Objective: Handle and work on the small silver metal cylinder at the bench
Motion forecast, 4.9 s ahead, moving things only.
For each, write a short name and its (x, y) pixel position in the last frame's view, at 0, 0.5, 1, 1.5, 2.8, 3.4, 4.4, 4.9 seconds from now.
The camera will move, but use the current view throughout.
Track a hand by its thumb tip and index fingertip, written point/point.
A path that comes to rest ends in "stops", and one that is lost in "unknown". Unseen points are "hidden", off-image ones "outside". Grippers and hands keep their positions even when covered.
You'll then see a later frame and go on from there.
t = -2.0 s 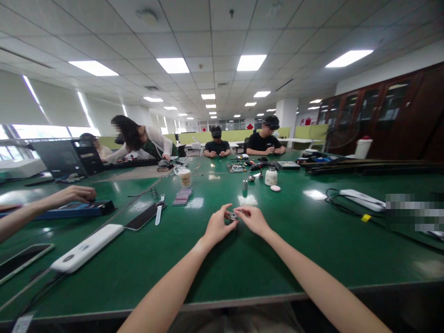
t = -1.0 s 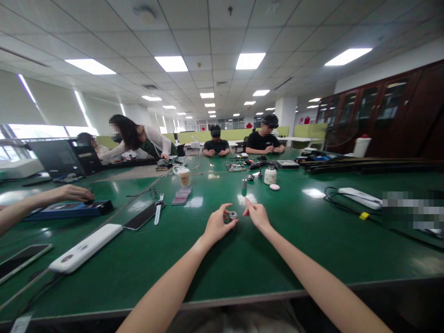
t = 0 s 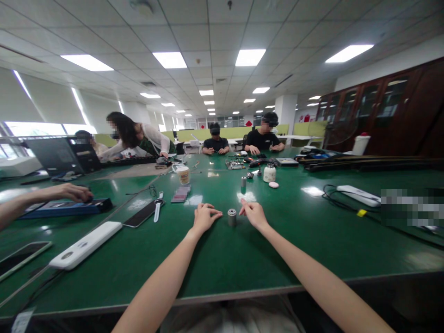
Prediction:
left hand: (221, 213)/(221, 212) (224, 209)/(223, 210) (232, 211)/(234, 210) (235, 210)/(236, 208) (238, 223)/(235, 209) (235, 222)/(235, 208) (236, 222)/(232, 213) (233, 210)/(233, 208)
right hand: (241, 198)/(239, 214) (241, 199)/(239, 215) (240, 200)/(239, 215) (241, 200)/(239, 216) (242, 208)/(242, 207) (241, 210)/(241, 209) (240, 201)/(236, 211) (239, 203)/(237, 210)

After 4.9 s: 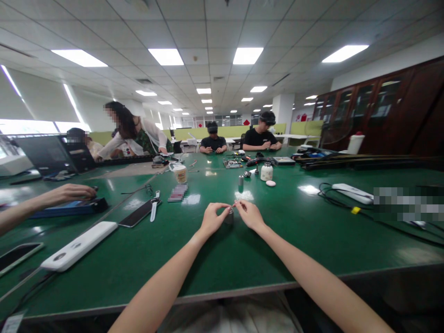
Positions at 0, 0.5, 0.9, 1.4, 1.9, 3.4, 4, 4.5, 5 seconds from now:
left hand: (230, 209)/(231, 207) (221, 210)/(221, 209) (220, 211)/(220, 210) (229, 207)/(230, 207) (234, 212)/(231, 204) (233, 219)/(232, 210) (232, 219)/(231, 210) (233, 219)/(231, 209) (231, 209)/(230, 207)
right hand: (236, 202)/(234, 208) (236, 202)/(234, 208) (236, 202)/(234, 208) (235, 202)/(234, 209) (233, 206)/(227, 208) (238, 209)/(239, 209) (230, 207)/(226, 206) (233, 202)/(230, 209) (240, 203)/(243, 213)

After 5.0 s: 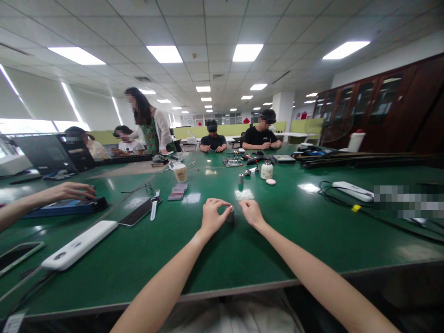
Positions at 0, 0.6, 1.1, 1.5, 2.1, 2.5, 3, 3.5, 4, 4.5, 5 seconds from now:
left hand: (231, 207)/(230, 206) (220, 205)/(219, 205) (219, 209)/(220, 209) (230, 205)/(230, 204) (234, 215)/(231, 203) stops
right hand: (240, 201)/(243, 212) (237, 199)/(240, 208) (238, 200)/(241, 205) (238, 202)/(241, 206) (239, 201)/(241, 205) (236, 201)/(240, 205) (232, 206)/(235, 200) (231, 203)/(235, 199) (240, 208)/(240, 203) (237, 203)/(239, 195) (231, 206)/(231, 198)

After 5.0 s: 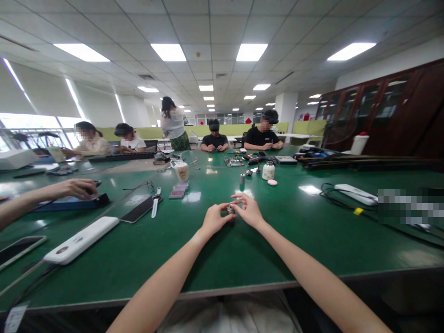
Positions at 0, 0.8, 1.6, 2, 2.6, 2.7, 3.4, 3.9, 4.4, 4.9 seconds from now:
left hand: (235, 216)/(232, 205) (235, 216)/(232, 205) (231, 204)/(232, 204) (219, 211)/(217, 209) (231, 204)/(231, 202) (232, 205)/(233, 203) (235, 218)/(231, 210) stops
right hand: (233, 205)/(232, 198) (236, 201)/(235, 197) (240, 201)/(239, 198) (240, 201)/(239, 199) (241, 203)/(239, 199) (240, 203)/(239, 199) (232, 205)/(232, 201) (237, 200)/(238, 197) (231, 204)/(233, 199) (239, 202)/(241, 199)

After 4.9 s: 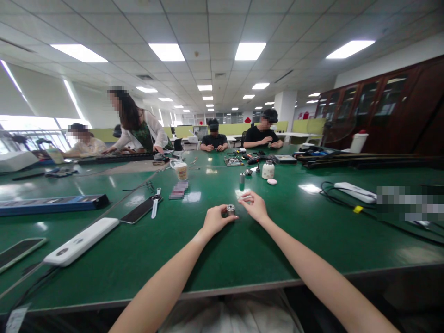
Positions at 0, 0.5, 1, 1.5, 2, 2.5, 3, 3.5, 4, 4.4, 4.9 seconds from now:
left hand: (238, 218)/(233, 209) (238, 218)/(232, 209) (236, 218)/(231, 212) (237, 218)/(232, 211) (237, 216)/(231, 204) (232, 205)/(232, 205) (216, 209)/(214, 206) (229, 202)/(229, 202) (232, 205)/(233, 204) (235, 214)/(232, 203) (236, 217)/(232, 209)
right hand: (239, 201)/(241, 198) (240, 209)/(239, 205) (232, 205)/(231, 203) (230, 205)/(230, 203) (237, 199)/(238, 197) (238, 201)/(238, 198) (238, 201)/(238, 199) (238, 202)/(237, 200) (238, 202)/(237, 200) (233, 205)/(234, 201) (235, 201)/(237, 197)

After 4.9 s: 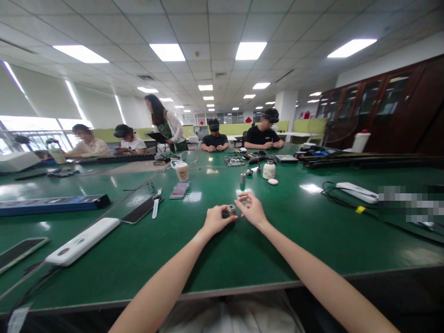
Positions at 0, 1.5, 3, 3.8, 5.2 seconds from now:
left hand: (237, 217)/(233, 210) (238, 218)/(233, 210) (232, 203)/(230, 203) (218, 205)/(217, 204) (235, 216)/(230, 208)
right hand: (235, 202)/(237, 198) (231, 203)/(231, 201) (239, 201)/(238, 199) (238, 200)/(237, 200) (235, 200)/(230, 206)

